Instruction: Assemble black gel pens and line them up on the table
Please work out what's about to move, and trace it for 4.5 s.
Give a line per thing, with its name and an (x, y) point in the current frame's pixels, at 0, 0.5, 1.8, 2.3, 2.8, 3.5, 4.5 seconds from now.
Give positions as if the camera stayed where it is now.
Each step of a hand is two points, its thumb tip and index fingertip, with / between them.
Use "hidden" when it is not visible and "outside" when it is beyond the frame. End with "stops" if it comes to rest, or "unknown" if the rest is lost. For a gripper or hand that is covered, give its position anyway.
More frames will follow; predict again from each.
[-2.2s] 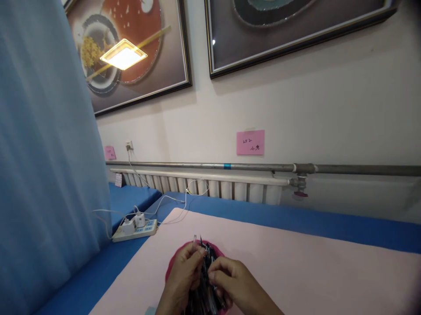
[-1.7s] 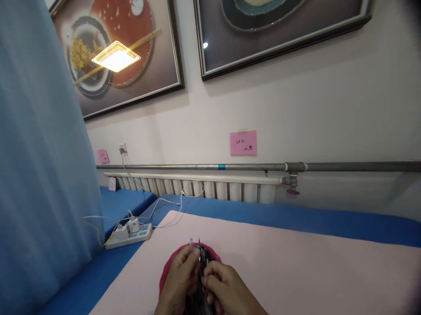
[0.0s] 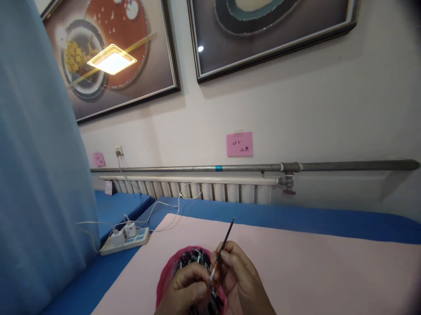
clear gel pen barrel: (209, 285) (209, 287) (204, 269) (193, 265) (183, 270) (163, 265) (160, 262)
black ink refill: (224, 242) (226, 241) (216, 238) (193, 242) (183, 249) (161, 245) (157, 243)
left hand: (204, 285)/(210, 283) (205, 286)/(211, 282) (205, 260)/(210, 266) (192, 252)/(199, 259) (184, 246)/(188, 248) (160, 243)/(165, 241) (157, 241)/(162, 240)
right hand: (220, 248)/(219, 259) (221, 249)/(218, 259) (223, 240)/(222, 243) (220, 243)/(219, 250) (218, 248)/(217, 254) outside outside

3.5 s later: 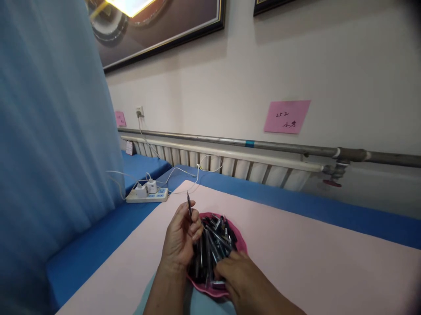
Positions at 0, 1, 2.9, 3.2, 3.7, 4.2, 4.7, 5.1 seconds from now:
clear gel pen barrel: (192, 224) (188, 220) (198, 224) (198, 223) (216, 232) (229, 241) stops
black ink refill: (189, 206) (186, 204) (197, 207) (197, 207) (220, 217) (238, 229) hidden hidden
small pen tip cone: hidden hidden hidden hidden (243, 217) (247, 218) (241, 223) (238, 225)
left hand: (189, 204)/(193, 203) (185, 201)/(190, 202) (197, 204)/(201, 206) (198, 205)/(201, 206) (221, 217)/(224, 226) (235, 227)/(238, 237) stops
right hand: (228, 282)/(221, 290) (225, 276)/(220, 282) unknown

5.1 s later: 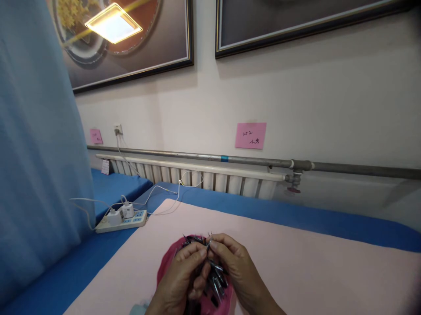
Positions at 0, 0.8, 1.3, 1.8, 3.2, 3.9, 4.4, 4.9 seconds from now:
clear gel pen barrel: (201, 265) (201, 268) (201, 267) (200, 268) (190, 257) (164, 251) (169, 252) (170, 252)
small pen tip cone: (209, 245) hidden hidden hidden (197, 233) (164, 223) (169, 224) (172, 224)
left hand: (207, 247)/(209, 256) (208, 247)/(206, 257) (208, 247)/(206, 257) (208, 247)/(207, 256) (198, 239)/(198, 248) (169, 228)/(169, 230) (172, 230)/(174, 231) (174, 230)/(176, 232)
right hand: (209, 241)/(209, 246) (210, 241)/(208, 245) (210, 241)/(206, 242) (211, 240)/(207, 241) (212, 242)/(206, 244) (226, 248)/(217, 252) (213, 252)/(203, 246) (203, 264)/(203, 266)

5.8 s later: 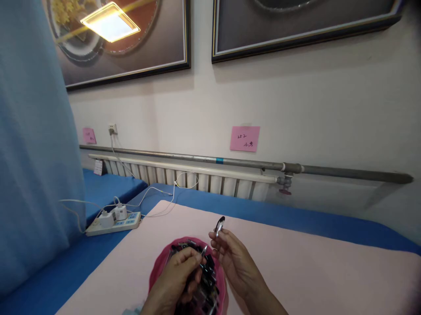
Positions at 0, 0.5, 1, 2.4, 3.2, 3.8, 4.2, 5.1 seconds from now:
clear gel pen barrel: (196, 266) (196, 267) (192, 266) (230, 257) (370, 300) (370, 287) (348, 267) (348, 267)
pen cap with black clip: (219, 227) (209, 232) (201, 239) (232, 224) (343, 268) (338, 254) (329, 246) (329, 246)
left hand: (203, 250)/(205, 262) (202, 248)/(200, 263) (192, 236)/(201, 253) (187, 236)/(194, 239) unknown
right hand: (216, 232)/(217, 234) (208, 238)/(206, 239) (198, 246)/(193, 250) (226, 237)/(224, 238) (365, 299)/(359, 297) (372, 287)/(369, 298) (303, 276)/(301, 271) (215, 258)/(210, 263)

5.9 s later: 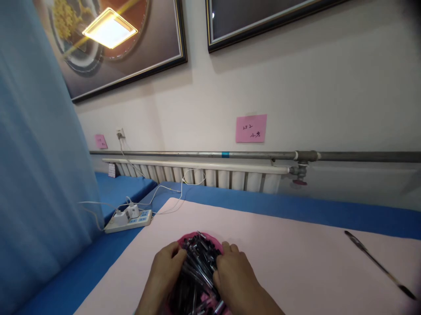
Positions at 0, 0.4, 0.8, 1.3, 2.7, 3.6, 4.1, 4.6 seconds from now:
clear gel pen barrel: hidden hidden hidden (205, 273) (195, 251) (185, 249) (195, 257) (203, 259)
black ink refill: hidden hidden hidden hidden hidden (222, 222) (234, 215) (231, 216)
left hand: (183, 250)/(183, 259) (186, 250)/(192, 247) (196, 272)/(207, 266) (197, 274)/(203, 272) (191, 244)/(189, 245) (185, 236)/(190, 232) (201, 248)/(208, 246) (205, 253)/(214, 251)
right hand: (218, 269)/(217, 269) (220, 272)/(216, 269) (221, 267)/(216, 265) (225, 256)/(222, 263) (222, 251)/(223, 260) (220, 227)/(223, 239) (227, 219)/(225, 227) (224, 221)/(220, 227)

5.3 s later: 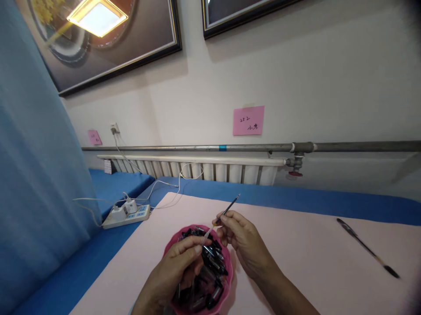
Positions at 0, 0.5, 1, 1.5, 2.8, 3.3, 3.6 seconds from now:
clear gel pen barrel: (199, 248) (192, 242) (168, 239) (166, 240) hidden hidden (181, 242)
black ink refill: (226, 211) (226, 215) (171, 205) (168, 216) hidden hidden (185, 223)
left hand: (202, 244)/(211, 243) (196, 243)/(203, 241) (173, 221)/(177, 218) (170, 222)/(176, 218) unknown
right hand: (221, 213)/(218, 221) (219, 219)/(217, 225) (206, 252)/(200, 241) (209, 256)/(197, 247) (190, 277)/(189, 258) (215, 244)/(208, 244) (228, 242)/(219, 242)

